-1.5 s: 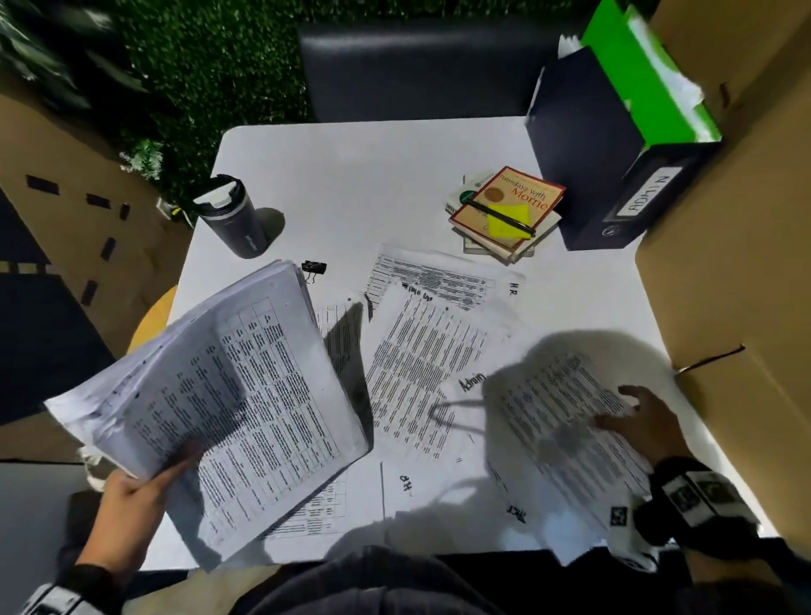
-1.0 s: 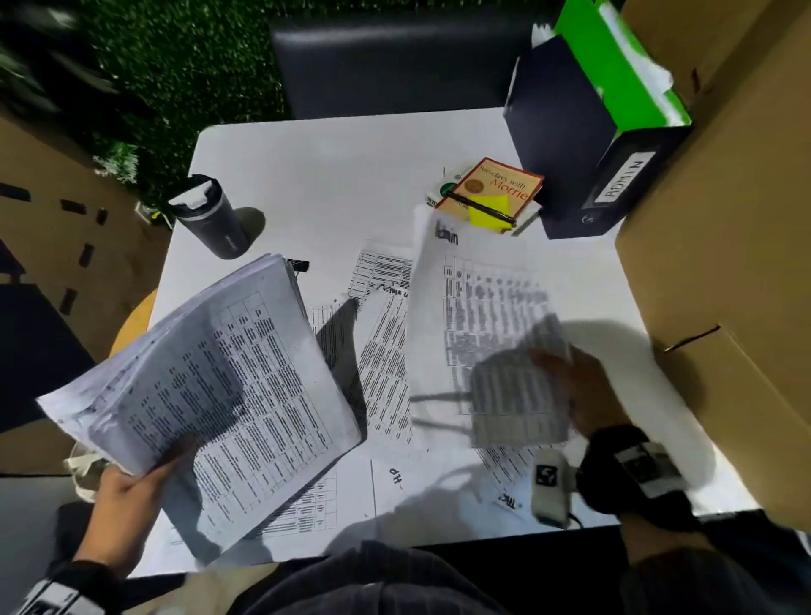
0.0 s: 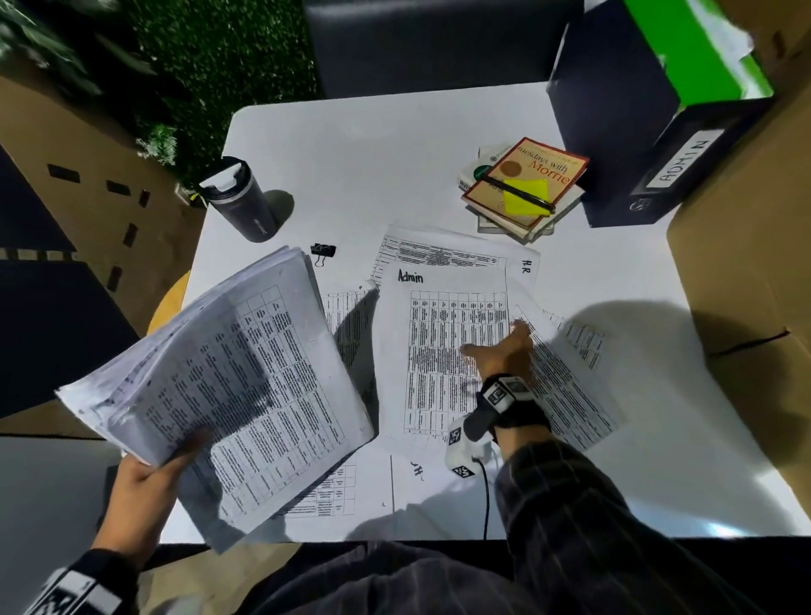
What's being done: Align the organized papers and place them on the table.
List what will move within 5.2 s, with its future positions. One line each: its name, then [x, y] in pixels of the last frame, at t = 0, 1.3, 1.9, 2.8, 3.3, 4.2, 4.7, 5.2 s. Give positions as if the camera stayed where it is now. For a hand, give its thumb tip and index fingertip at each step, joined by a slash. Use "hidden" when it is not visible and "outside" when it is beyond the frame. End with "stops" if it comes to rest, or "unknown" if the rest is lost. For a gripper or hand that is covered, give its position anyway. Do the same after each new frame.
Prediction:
thick stack of printed papers: [234, 393] [258, 372] [285, 345] [283, 250] [256, 281] [283, 277] [308, 333] [315, 343]
printed sheet marked Admin: [450, 361] [500, 359] [567, 348] [409, 323] [433, 314] hidden hidden hidden
left hand: [205, 435]/[200, 410] [220, 415]/[219, 397] [251, 373]/[254, 384] [289, 339]/[294, 325] [244, 331]/[261, 313] [199, 316]/[230, 306] [267, 355]/[268, 327] [274, 339]/[268, 332]
right hand: [464, 351]/[516, 327] [529, 347]/[552, 326] [601, 298]/[588, 278] [474, 326]/[476, 318] [504, 305]/[485, 285] [359, 275]/[358, 270] [334, 342]/[363, 330] [355, 372]/[367, 359]

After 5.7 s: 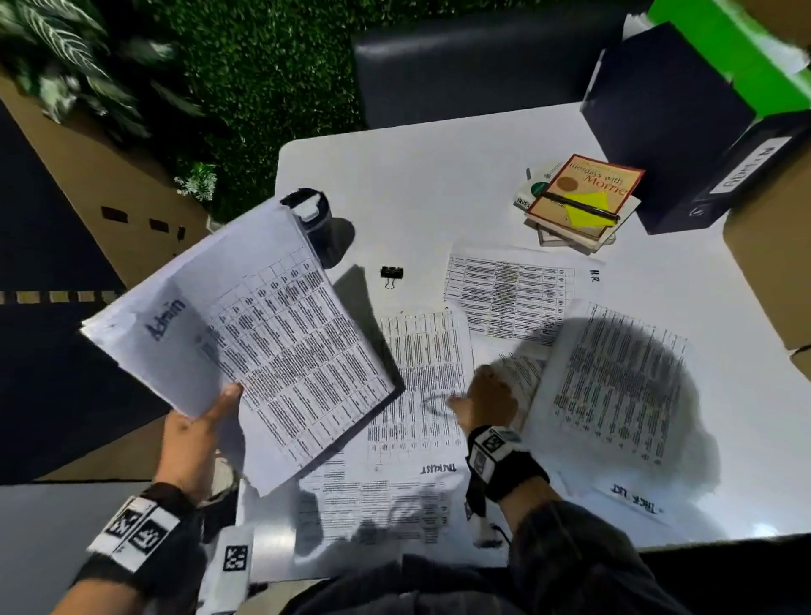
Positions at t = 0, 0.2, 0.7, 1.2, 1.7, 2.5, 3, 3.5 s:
thick stack of printed papers: [253, 349] [238, 375] [273, 375] [312, 380] [325, 395] [324, 428] [365, 372] [446, 364]
printed sheet marked Tasklist: [424, 387] [423, 380] [611, 386] [638, 385] [609, 286] [525, 321] [563, 253] [540, 347]
left hand: [239, 387]/[234, 391] [221, 415]/[219, 419] [264, 413]/[259, 428] [301, 419]/[293, 425] [323, 433]/[317, 462] [317, 475]/[322, 497] [354, 396]/[342, 413] [479, 381]/[470, 366]
right hand: [453, 396]/[482, 374] [455, 380]/[456, 380] [641, 419]/[680, 429] [688, 407]/[709, 392] [662, 272]/[658, 265] [547, 283]/[548, 271] [613, 234]/[644, 229] [572, 344]/[571, 322]

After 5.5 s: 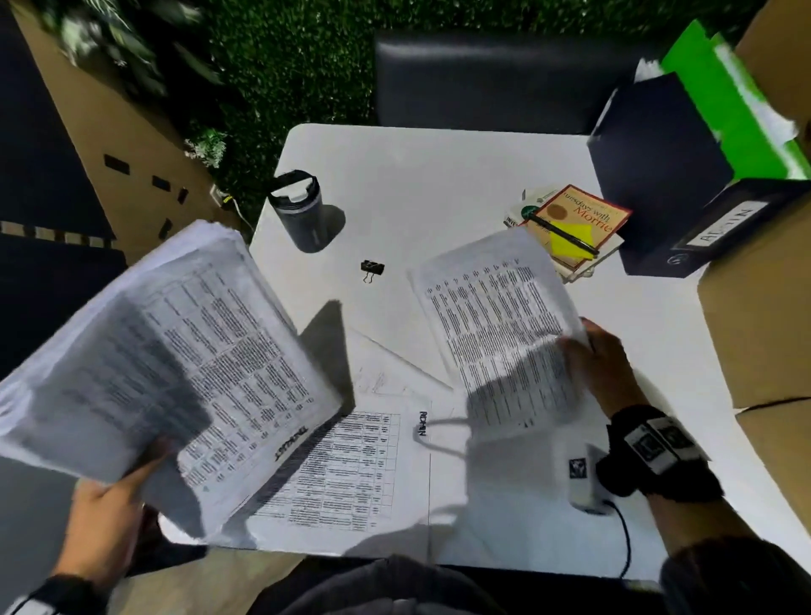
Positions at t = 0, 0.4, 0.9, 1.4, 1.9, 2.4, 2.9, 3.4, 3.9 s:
thick stack of printed papers: hidden hidden hidden [40, 417] [152, 269] [438, 332] [460, 346] [468, 336] [478, 355]
printed sheet with table: [501, 336] [341, 440] [323, 487] [352, 432] [335, 351] hidden hidden hidden hidden
right hand: [555, 335]/[553, 341] [377, 405]/[380, 383] [356, 426]/[362, 398] [395, 411]/[408, 373] [424, 355]/[418, 338] [475, 360]/[505, 377] [499, 363]/[509, 336] [505, 335]/[513, 310] [496, 361]/[505, 332]

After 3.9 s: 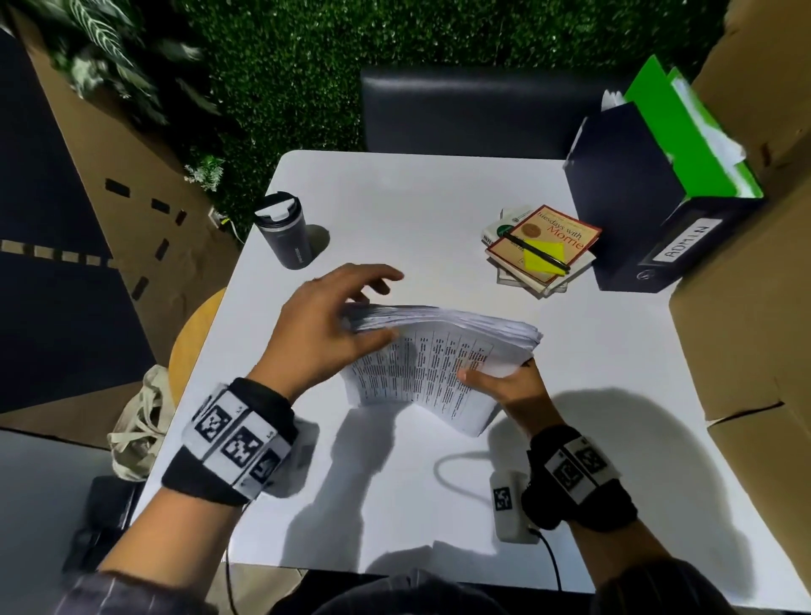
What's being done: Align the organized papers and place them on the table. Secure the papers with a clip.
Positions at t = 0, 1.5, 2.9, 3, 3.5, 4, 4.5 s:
thick stack of printed papers: [433, 361] [415, 343] [428, 353] [424, 343] [434, 365] [436, 358] [396, 393]
left hand: [402, 332]/[399, 275] [354, 359]/[348, 325] [393, 342]/[381, 338] [387, 335]/[379, 326] [396, 365]/[387, 334] [397, 364]/[391, 342] [333, 331]/[340, 324]
right hand: [452, 368]/[468, 342] [476, 370]/[487, 346] [472, 335]/[479, 330] [495, 325]/[500, 314] [467, 370]/[466, 342] [458, 368]/[468, 355] [417, 404]/[450, 409]

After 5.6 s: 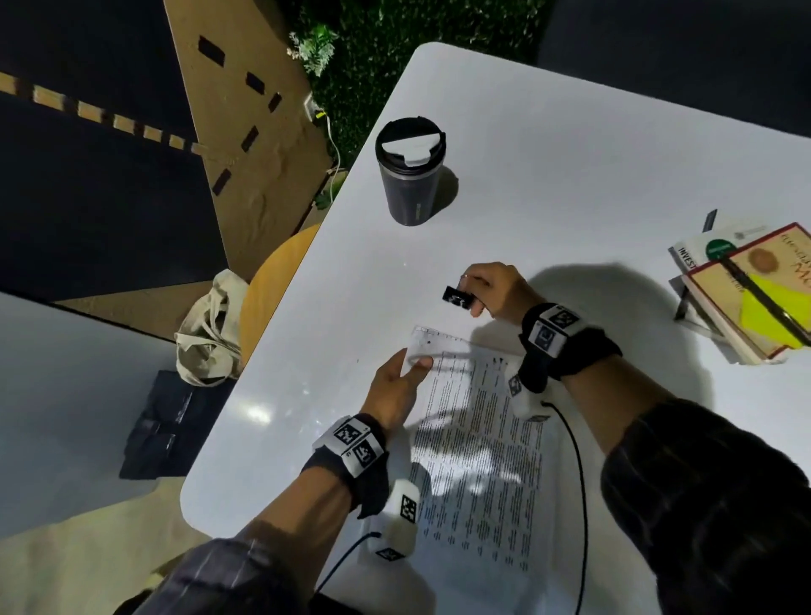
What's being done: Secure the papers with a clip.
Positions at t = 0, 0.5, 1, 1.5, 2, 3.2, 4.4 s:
thick stack of printed papers: [475, 450] [476, 461] [475, 463] [478, 464] [483, 459] [483, 469] [492, 436]
black binder clip: [459, 298] [482, 338] [508, 326] [506, 339] [503, 350] [502, 355] [511, 330]
left hand: [430, 355]/[432, 352] [432, 357]/[435, 348] [451, 357]/[433, 338] [451, 356]/[448, 338] [460, 351]/[453, 335] [461, 357]/[456, 343] [414, 513]/[397, 432]
right hand: [469, 284]/[465, 298] [469, 345]/[483, 341] [495, 315]/[514, 326] [494, 323]/[508, 339] [497, 330]/[504, 345] [485, 376]/[484, 338] [540, 546]/[554, 542]

